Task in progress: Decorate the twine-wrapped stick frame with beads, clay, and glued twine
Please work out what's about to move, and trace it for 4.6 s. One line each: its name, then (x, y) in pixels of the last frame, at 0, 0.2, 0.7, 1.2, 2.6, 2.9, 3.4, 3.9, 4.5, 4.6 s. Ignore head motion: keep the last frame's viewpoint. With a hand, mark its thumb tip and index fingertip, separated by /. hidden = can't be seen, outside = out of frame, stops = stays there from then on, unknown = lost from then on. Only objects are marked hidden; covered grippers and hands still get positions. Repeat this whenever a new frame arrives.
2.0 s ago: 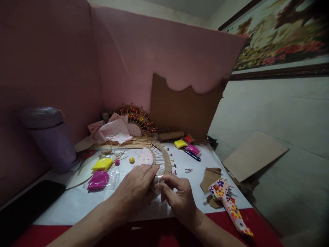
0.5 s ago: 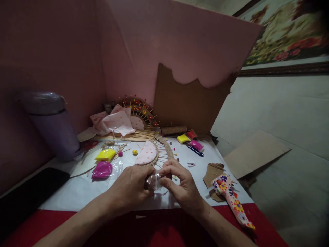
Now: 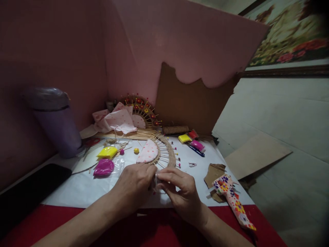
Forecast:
brown clay packet in clear plastic: (155, 181) (154, 182) (155, 180) (154, 182) (154, 177) (153, 173) (153, 171) (156, 171) (155, 176) (155, 179)
left hand: (153, 180)/(152, 180) (153, 180)/(152, 181) (152, 178)/(151, 181) (152, 185)/(153, 186) (155, 180)/(156, 181) (162, 177)/(159, 177) (157, 177)/(157, 176) (154, 179)/(160, 169) (148, 177)/(159, 161) (148, 177)/(158, 163)
right hand: (161, 183)/(154, 179) (160, 183)/(155, 180) (162, 173)/(161, 176) (158, 184)/(156, 182) (171, 164)/(171, 168) (177, 161)/(173, 157) (172, 162)/(172, 164) (175, 166)/(164, 167) (157, 186)/(150, 182) (152, 194)/(149, 191)

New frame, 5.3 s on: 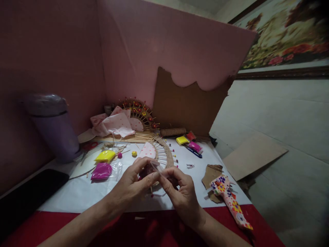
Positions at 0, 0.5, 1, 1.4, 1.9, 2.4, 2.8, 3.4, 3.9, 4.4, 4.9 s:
brown clay packet in clear plastic: (151, 172) (156, 179) (157, 179) (156, 180) (156, 181) (157, 182) (156, 178) (155, 179) (153, 182) (153, 184) (153, 185)
left hand: (159, 173)/(160, 171) (159, 177)/(158, 180) (157, 176)/(156, 178) (157, 176)/(156, 181) (157, 177)/(160, 182) (158, 176)/(159, 180) (168, 181)/(171, 178) (164, 179)/(163, 179) (160, 173)/(159, 179) stops
right hand: (160, 178)/(160, 181) (168, 173)/(167, 178) (161, 176)/(164, 178) (160, 178)/(162, 178) (160, 178)/(163, 181) (162, 177)/(165, 180) (167, 173)/(167, 176) (162, 174)/(164, 178) (163, 176)/(164, 178) (162, 175)/(165, 179) (162, 176)/(165, 182)

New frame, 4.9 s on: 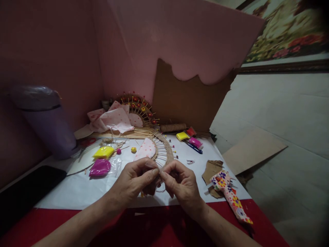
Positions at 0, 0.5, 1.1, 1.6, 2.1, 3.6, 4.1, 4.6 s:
left hand: (161, 170)/(158, 176) (158, 164)/(154, 171) (161, 167)/(155, 172) (160, 167)/(157, 169) (161, 171)/(156, 174) (159, 164)/(155, 171) (158, 165)/(155, 175) (156, 163)/(155, 170)
right hand: (162, 173)/(165, 178) (164, 169)/(164, 171) (170, 163)/(164, 168) (171, 163)/(163, 168) (163, 172)/(161, 174) (161, 172)/(161, 174) (161, 173)/(162, 177) (163, 170)/(164, 176)

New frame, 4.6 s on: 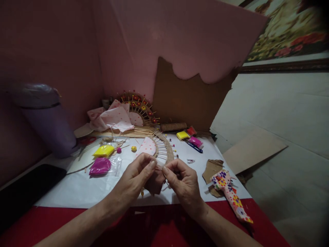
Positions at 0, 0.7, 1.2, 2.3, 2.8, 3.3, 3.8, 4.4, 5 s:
brown clay packet in clear plastic: (155, 181) (159, 182) (162, 185) (158, 182) (153, 183) (155, 184) (153, 184) (152, 186) (153, 183)
left hand: (157, 162)/(156, 169) (160, 166)/(156, 170) (163, 171)/(160, 172) (160, 168)/(161, 170) (159, 168)/(157, 170) (160, 167)/(158, 171) (158, 166)/(156, 171) (160, 168)/(158, 175) (160, 165)/(157, 169)
right hand: (163, 169)/(165, 175) (166, 166)/(167, 172) (168, 163)/(167, 173) (171, 160)/(164, 170) (163, 167)/(166, 174) (164, 168)/(167, 174) (162, 169)/(165, 174) (163, 170)/(164, 177) (163, 165)/(163, 170)

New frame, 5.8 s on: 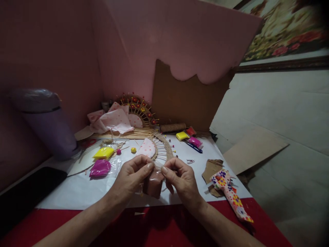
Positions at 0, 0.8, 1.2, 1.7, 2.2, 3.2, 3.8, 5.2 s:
brown clay packet in clear plastic: (154, 183) (125, 144) (112, 140) (112, 142) stops
left hand: (156, 163)/(153, 169) (122, 139)/(122, 137) (113, 135)/(110, 134) (123, 136)/(121, 133) (168, 164)/(162, 165) (163, 169)/(161, 171) (163, 170)/(160, 165) (195, 147)/(194, 129)
right hand: (163, 167)/(166, 173) (171, 160)/(169, 157) (172, 158)/(164, 161) (167, 161)/(164, 163) (162, 169)/(162, 162) (163, 170)/(161, 172) (168, 167)/(164, 167) (204, 140)/(175, 119)

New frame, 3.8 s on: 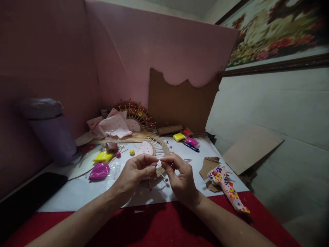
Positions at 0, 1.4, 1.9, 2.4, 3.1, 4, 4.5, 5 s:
small piece of brown clay: (159, 161) hidden hidden hidden hidden hidden hidden (163, 144)
left hand: (159, 166)/(157, 163) (182, 138)/(184, 125) (188, 161)/(180, 132) (185, 146)/(172, 121) (183, 151)/(188, 133) (182, 165)/(185, 148) (177, 142)/(178, 130) (149, 121)/(165, 129)
right hand: (164, 163)/(160, 164) (190, 132)/(166, 118) (199, 148)/(175, 131) (204, 163)/(179, 138) (198, 152)/(181, 129) (198, 124)/(183, 116) unknown

